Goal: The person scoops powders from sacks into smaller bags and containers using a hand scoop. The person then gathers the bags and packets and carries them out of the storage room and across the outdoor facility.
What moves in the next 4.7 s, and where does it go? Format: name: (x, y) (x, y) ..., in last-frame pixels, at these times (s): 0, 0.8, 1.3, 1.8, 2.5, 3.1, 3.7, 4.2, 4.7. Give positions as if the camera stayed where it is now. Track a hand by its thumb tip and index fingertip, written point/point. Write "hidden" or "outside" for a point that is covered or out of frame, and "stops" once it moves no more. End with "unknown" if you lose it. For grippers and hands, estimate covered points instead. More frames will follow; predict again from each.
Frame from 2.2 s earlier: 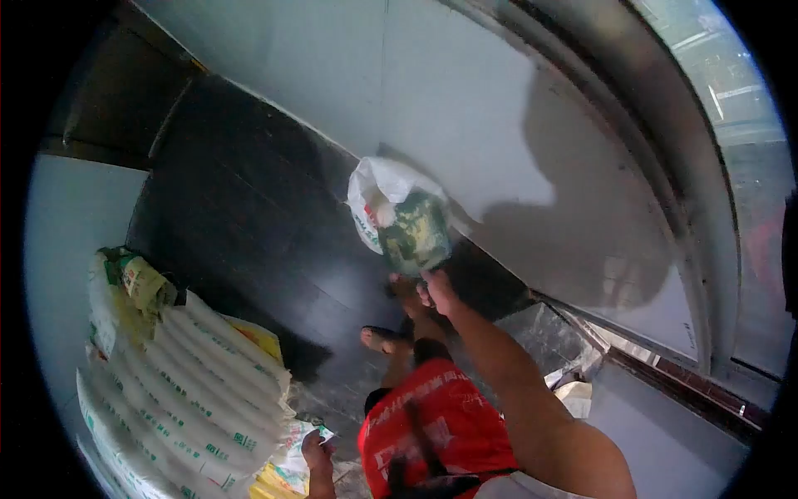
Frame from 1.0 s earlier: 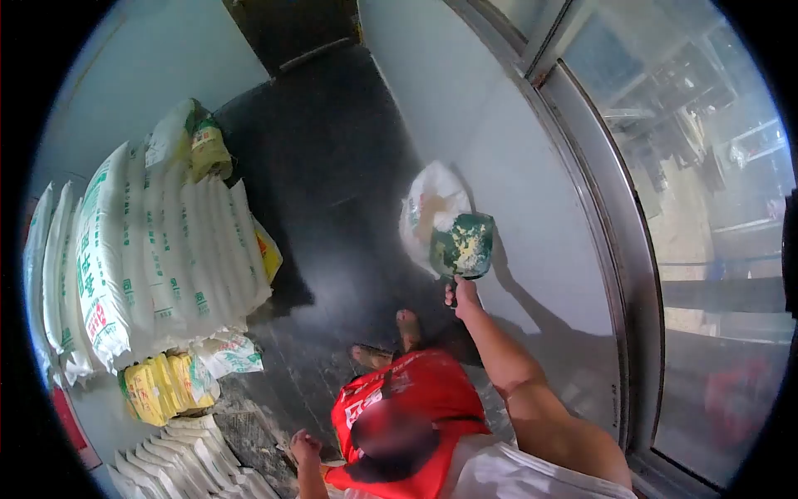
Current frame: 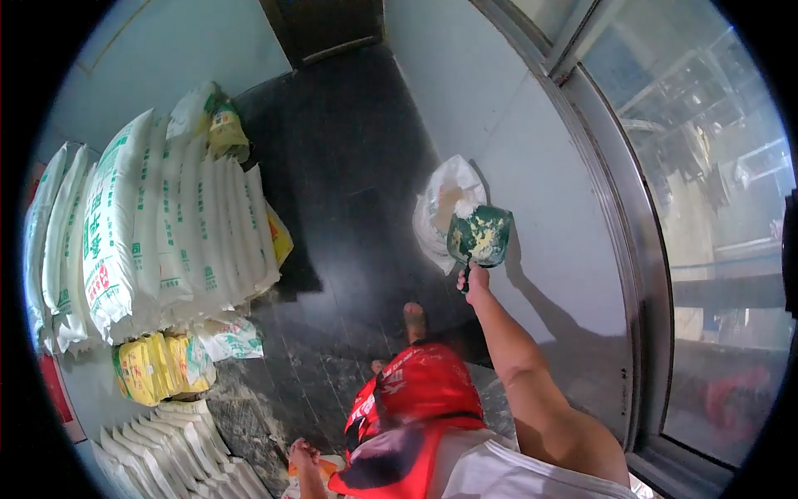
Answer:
green hand scoop: (479, 238) (453, 236) (344, 363) (361, 496) outside outside outside outside outside
left hand: (300, 440)/(302, 442) (303, 433)/(305, 436) outside outside (520, 472)/(519, 470) (515, 496)/(514, 494) outside outside outside
right hand: (471, 261)/(467, 267) (454, 275)/(450, 282) (393, 376)/(402, 382) (384, 485)/(388, 482) outside outside outside outside outside

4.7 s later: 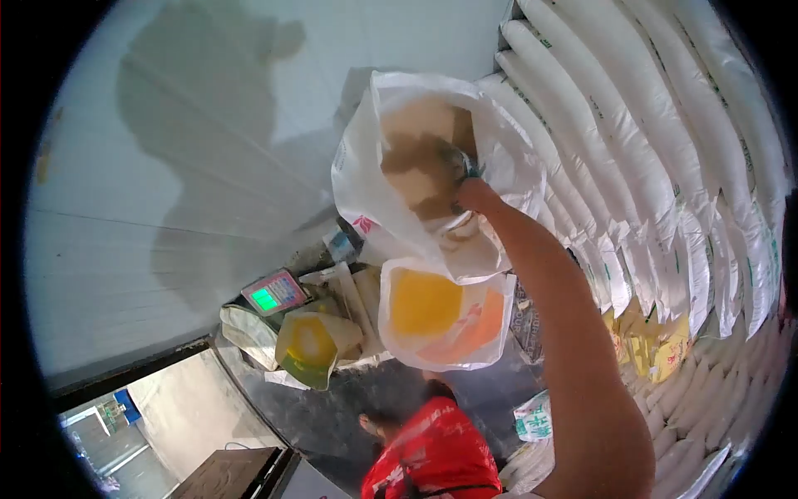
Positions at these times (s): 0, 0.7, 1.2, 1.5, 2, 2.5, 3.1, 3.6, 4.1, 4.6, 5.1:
green hand scoop: (456, 165) (442, 193) (464, 200) (490, 241) (354, 449) (326, 432) (319, 420) (321, 418) (321, 402) (317, 411) (314, 412)
left hand: outside/(321, 497) (316, 482)/(314, 475) (320, 482)/(320, 482) (320, 487)/(321, 486) outside outside outside outside stops
right hand: (466, 204)/(466, 198) (437, 229)/(442, 230) (483, 242)/(478, 255) (507, 301)/(502, 311) (395, 479)/(399, 482) (353, 448)/(359, 454) (341, 430)/(348, 437) (341, 426)/(346, 437) (344, 418)/(348, 424) (338, 422)/(345, 434) (333, 422)/(340, 433)

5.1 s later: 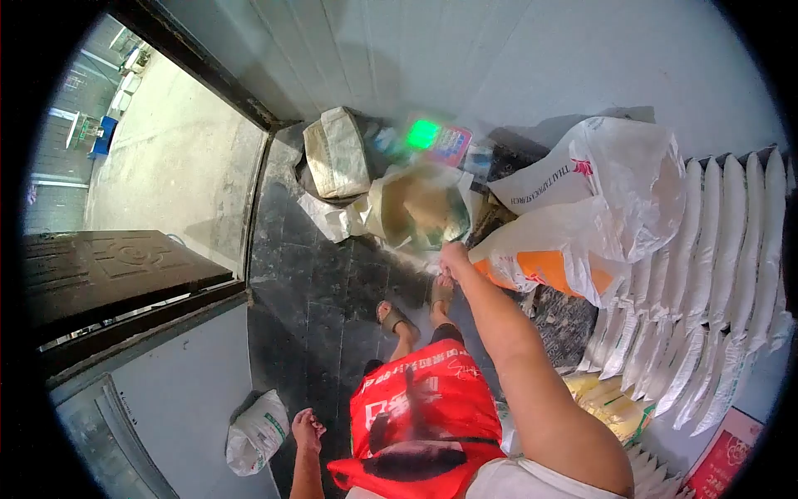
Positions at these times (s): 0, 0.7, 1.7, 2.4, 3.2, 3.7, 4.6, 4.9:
green hand scoop: (436, 216) (440, 220) (680, 227) (648, 173) (677, 194) (606, 247) (450, 230) (451, 234)
left hand: (309, 413)/(310, 411) (307, 412)/(309, 411) (310, 358)/(311, 358) (428, 324)/(429, 329) (425, 302)/(424, 302) (323, 336)/(324, 335) (276, 385)/(278, 383) (277, 379)/(279, 377)
right hand: (444, 241)/(441, 257) (442, 258)/(444, 263) (656, 262)/(646, 267) (645, 189)/(644, 195) (672, 218)/(665, 223) (600, 303)/(592, 309) (456, 262)/(457, 271) (459, 269)/(459, 276)

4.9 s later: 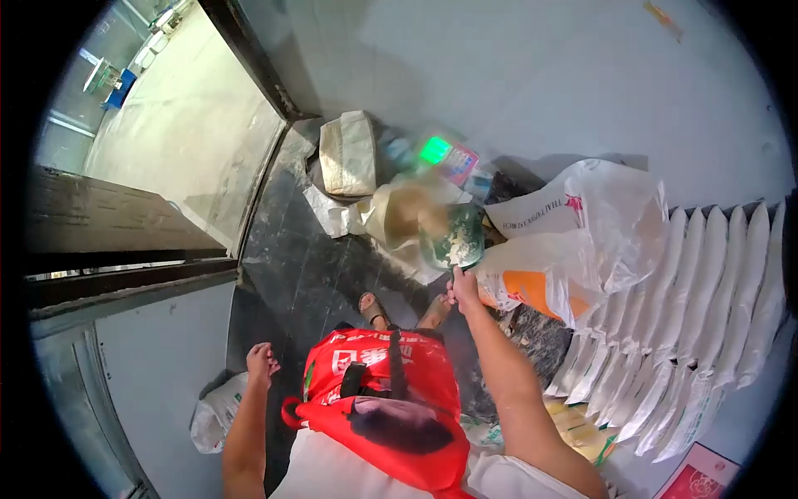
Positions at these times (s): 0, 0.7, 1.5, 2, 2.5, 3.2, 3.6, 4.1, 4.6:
green hand scoop: (453, 236) (451, 241) (477, 234) (650, 269) hidden hidden hidden hidden hidden
small cream woven bag of powder: (403, 215) (403, 215) (403, 215) (403, 215) (403, 215) (418, 218) (413, 219) (411, 233) (364, 206)
left hand: (267, 346)/(269, 344) (267, 358)/(269, 357) (275, 341)/(276, 341) (316, 292)/(316, 292) (351, 273)/(351, 273) (390, 235)/(384, 244) (395, 237)/(394, 244) (394, 241)/(396, 254) (314, 205)/(315, 223)
right hand: (455, 268)/(454, 274) (451, 267)/(448, 279) (481, 276)/(474, 284) (629, 293)/(624, 297) (634, 240)/(646, 231) (456, 213)/(467, 205) (438, 204)/(440, 201) (435, 225)/(434, 223) (329, 179)/(316, 176)

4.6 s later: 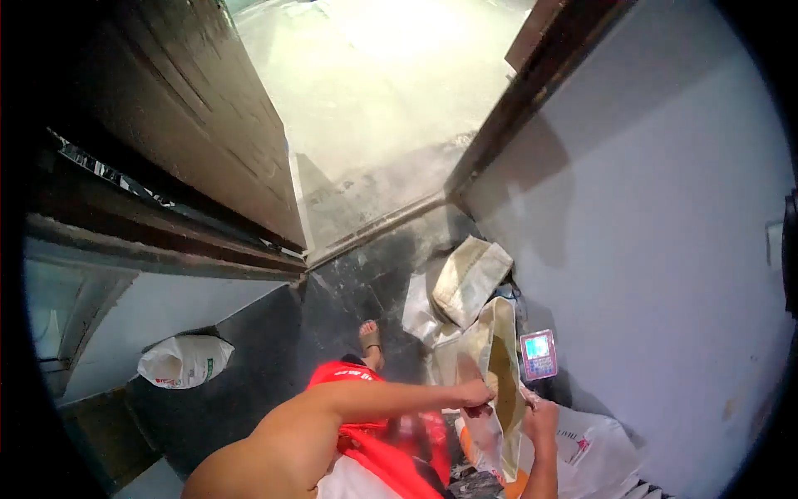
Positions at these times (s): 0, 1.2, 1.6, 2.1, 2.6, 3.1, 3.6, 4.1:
small cream woven bag of powder: (494, 378) (434, 63) (432, 46) (422, 12) outside outside outside outside
left hand: (494, 395)/(485, 408) (437, 52)/(432, 67) (431, 38)/(424, 45) (423, 12)/(418, 16) outside outside outside outside
right hand: (531, 405)/(523, 392) (455, 44)/(446, 41) (446, 28)/(443, 30) outside outside outside outside outside

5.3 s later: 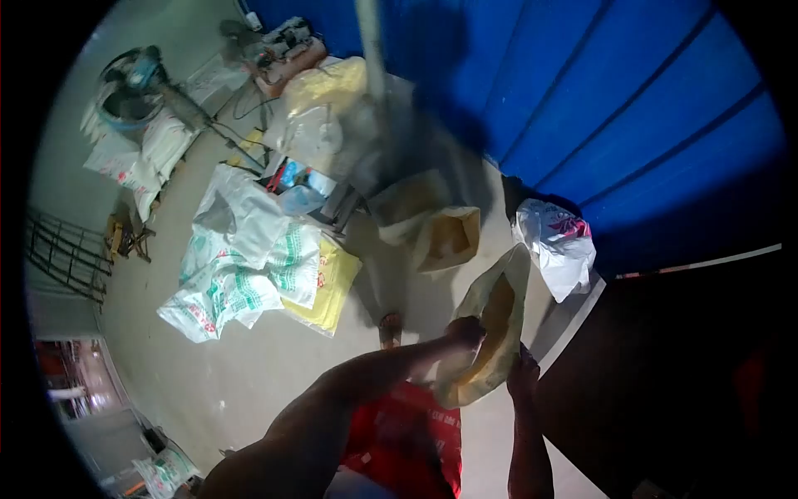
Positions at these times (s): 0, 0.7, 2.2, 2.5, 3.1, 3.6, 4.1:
small cream woven bag of powder: (487, 328) (486, 279) (479, 272) stops
small blue plastic packet: (301, 200) (301, 200) (305, 202) (389, 233) (476, 280) (483, 276) (483, 279)
left hand: (476, 339)/(473, 337) (481, 270)/(479, 270) (307, 205)/(307, 211) (370, 221)/(371, 224) (470, 275)/(468, 277) (479, 266)/(477, 275) (477, 271)/(474, 283)
right hand: (517, 349)/(517, 340) (508, 276)/(508, 274) (325, 225)/(335, 205) (391, 243)/(395, 234) (483, 277)/(482, 282) (491, 270)/(490, 275) (491, 275)/(491, 280)

